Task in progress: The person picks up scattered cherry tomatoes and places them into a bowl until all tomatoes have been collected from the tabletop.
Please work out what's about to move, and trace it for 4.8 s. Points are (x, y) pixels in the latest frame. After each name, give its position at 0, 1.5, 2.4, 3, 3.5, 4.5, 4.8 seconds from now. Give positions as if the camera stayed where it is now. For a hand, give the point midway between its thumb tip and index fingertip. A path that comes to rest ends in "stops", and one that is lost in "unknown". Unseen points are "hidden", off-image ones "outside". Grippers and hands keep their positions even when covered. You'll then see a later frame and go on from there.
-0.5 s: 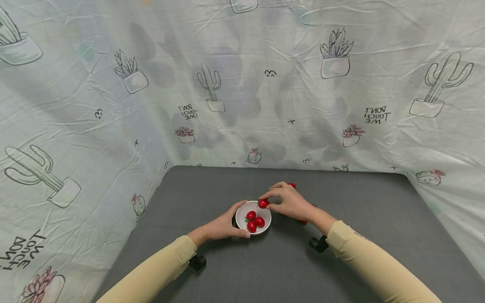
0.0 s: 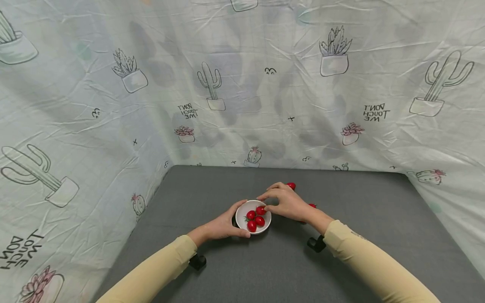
right hand: (260, 205) (289, 195) (309, 202) (310, 208) stops

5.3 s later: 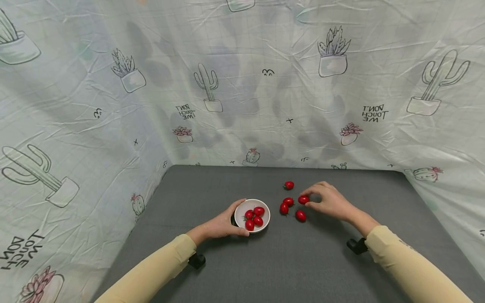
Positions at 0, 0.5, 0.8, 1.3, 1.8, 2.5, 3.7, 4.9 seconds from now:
red cherry tomato: (304, 199) (291, 200) (282, 202) (266, 204) (251, 209) (240, 219) stops
right hand: (302, 202) (289, 203) (280, 203) (264, 206) (249, 211) (244, 214) (269, 198) (287, 186)

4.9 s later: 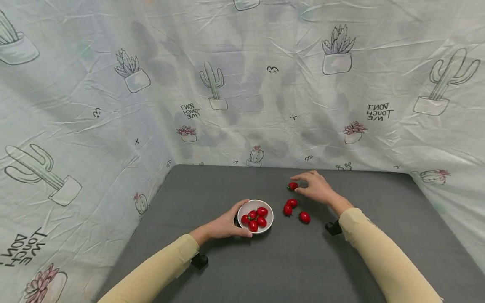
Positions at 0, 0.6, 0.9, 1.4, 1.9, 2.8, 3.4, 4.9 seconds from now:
red cherry tomato: (293, 186) (293, 186) (292, 186) (292, 188) (294, 189) (291, 182) (285, 184) (268, 197)
right hand: (292, 185) (289, 185) (289, 187) (291, 188) (292, 189) (289, 183) (283, 184) (266, 199)

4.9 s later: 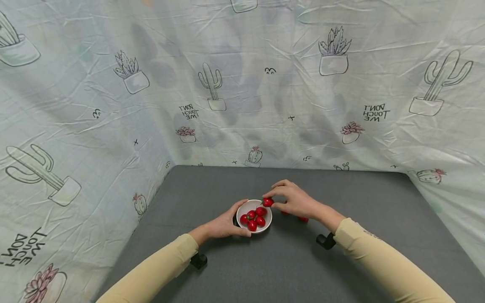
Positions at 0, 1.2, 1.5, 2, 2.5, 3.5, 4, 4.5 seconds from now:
red cherry tomato: (268, 202) (260, 219) stops
right hand: (265, 204) (261, 217) (262, 215) (274, 204) (289, 200) (301, 213) (301, 215) (301, 218)

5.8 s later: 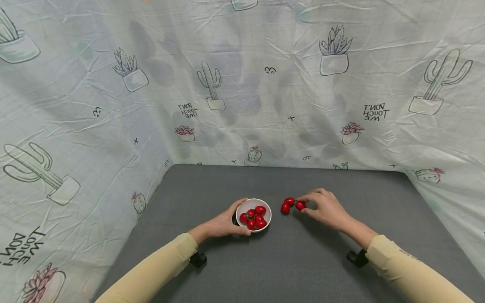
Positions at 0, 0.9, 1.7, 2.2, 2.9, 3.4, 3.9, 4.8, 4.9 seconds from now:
red cherry tomato: (300, 205) (281, 197) (264, 198) (257, 200) (254, 202) stops
right hand: (298, 207) (279, 199) (262, 200) (255, 202) (251, 204) (251, 204) (254, 201) (277, 189) (279, 189)

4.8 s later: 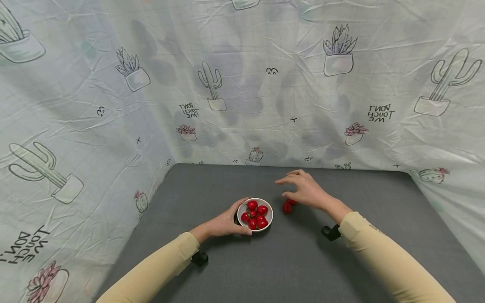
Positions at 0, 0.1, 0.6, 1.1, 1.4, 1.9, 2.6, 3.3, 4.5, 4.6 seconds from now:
red cherry tomato: (291, 202) (291, 202) (291, 202) (291, 202) (291, 202) (291, 202) (291, 202) (294, 198) (296, 190) (296, 190)
right hand: (278, 190) (280, 190) (290, 193) unknown

